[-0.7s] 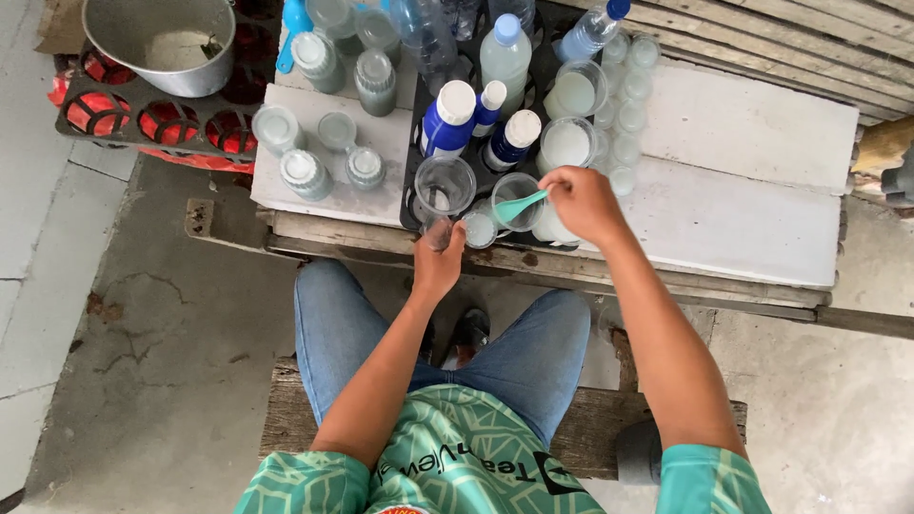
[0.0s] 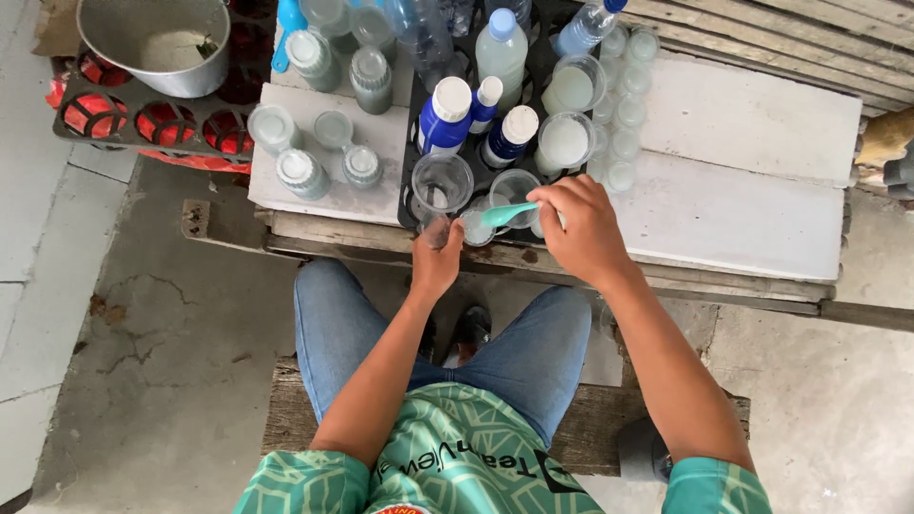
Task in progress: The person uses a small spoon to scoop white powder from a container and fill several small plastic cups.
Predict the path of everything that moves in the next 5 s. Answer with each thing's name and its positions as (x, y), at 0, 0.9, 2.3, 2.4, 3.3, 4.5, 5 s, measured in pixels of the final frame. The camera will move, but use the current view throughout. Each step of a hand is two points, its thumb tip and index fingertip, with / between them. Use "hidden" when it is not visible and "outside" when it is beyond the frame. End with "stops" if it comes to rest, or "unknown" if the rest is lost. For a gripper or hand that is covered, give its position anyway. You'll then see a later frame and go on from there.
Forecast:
small teal plastic spoon: (510, 213) (514, 203) (507, 196) (505, 200) (526, 206) (505, 191) (513, 201)
right hand: (545, 204)/(530, 200) (534, 189)/(522, 193) (520, 189)/(512, 186) (516, 195)/(510, 194) (570, 200)/(554, 195) (522, 189)/(509, 192) (532, 189)/(521, 191)

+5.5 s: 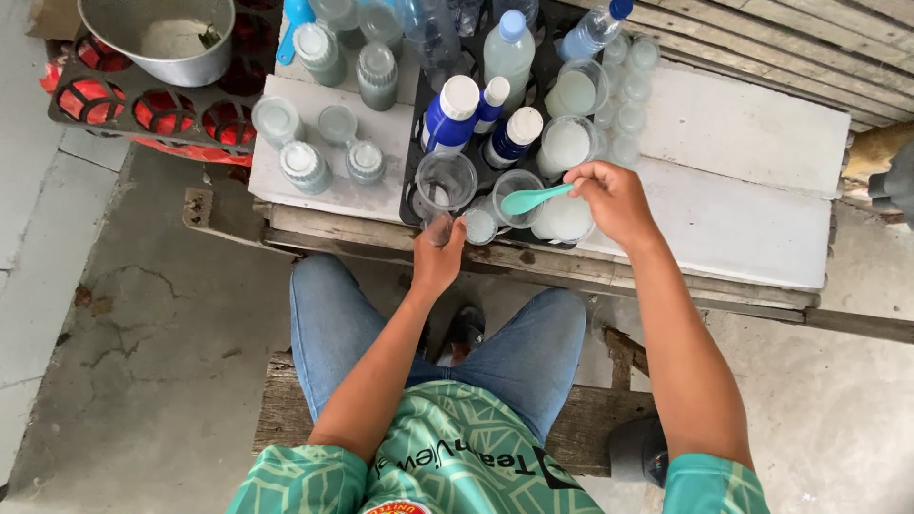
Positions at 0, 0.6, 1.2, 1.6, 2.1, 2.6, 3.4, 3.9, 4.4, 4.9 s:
small teal plastic spoon: (536, 197) (531, 178) (512, 205) (527, 199) (519, 199) (514, 189) (525, 202) (525, 204) (530, 182) (512, 207)
left hand: (455, 219)/(452, 247) (456, 219)/(453, 246) (455, 217)/(453, 245) (456, 217)/(451, 247) (457, 218)/(451, 246) (455, 219)/(451, 246) (457, 220)/(451, 224) (457, 217)/(453, 247) stops
right hand: (580, 185)/(565, 179) (567, 182)/(548, 174) (522, 195)/(514, 197) (566, 183)/(548, 182) (560, 186)/(541, 185) (537, 187)/(522, 186) (559, 188)/(546, 186) (566, 195)/(553, 187) (558, 183)/(542, 177) (521, 199)/(515, 201)

